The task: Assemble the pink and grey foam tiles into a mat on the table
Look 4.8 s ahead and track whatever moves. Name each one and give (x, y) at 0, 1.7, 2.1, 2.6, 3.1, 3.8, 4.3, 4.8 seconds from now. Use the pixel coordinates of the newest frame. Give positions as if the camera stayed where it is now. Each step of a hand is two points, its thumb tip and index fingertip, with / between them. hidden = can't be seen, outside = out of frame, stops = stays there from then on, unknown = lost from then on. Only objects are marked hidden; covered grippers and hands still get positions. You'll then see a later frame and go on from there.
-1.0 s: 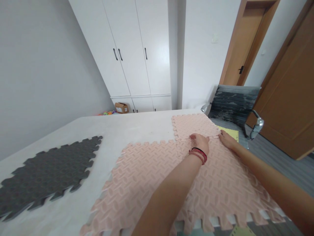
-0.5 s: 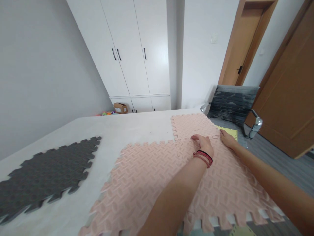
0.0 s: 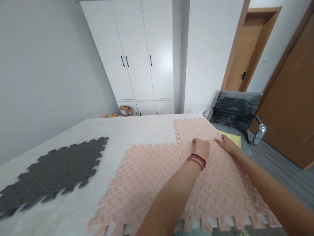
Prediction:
grey foam tile: (59, 170) (65, 158) (158, 123) (157, 133) (156, 132) stops
left hand: (211, 150)/(209, 144) (93, 155)/(88, 162) (131, 140)/(131, 140) (130, 142)/(130, 142) (130, 144)/(133, 143) (131, 147)/(134, 143) (133, 145)/(133, 144) (134, 146)/(135, 143)
right hand: (216, 139)/(222, 135) (218, 137)/(222, 135) (217, 137)/(222, 135) (217, 137)/(221, 135) (214, 137)/(218, 132) (174, 145)/(174, 137) (175, 143)/(174, 138) (163, 148)/(159, 144)

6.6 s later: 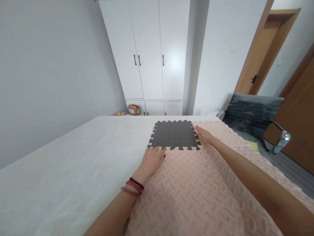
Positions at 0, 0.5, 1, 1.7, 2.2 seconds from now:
right hand: (195, 135)/(193, 129) (194, 131)/(193, 128) (188, 125)/(189, 122) (197, 134)/(194, 130) (190, 149)/(184, 143)

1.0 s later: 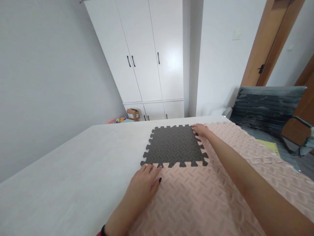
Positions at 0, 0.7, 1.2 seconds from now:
right hand: (190, 130)/(192, 126) (202, 142)/(197, 137) (194, 169)/(186, 159)

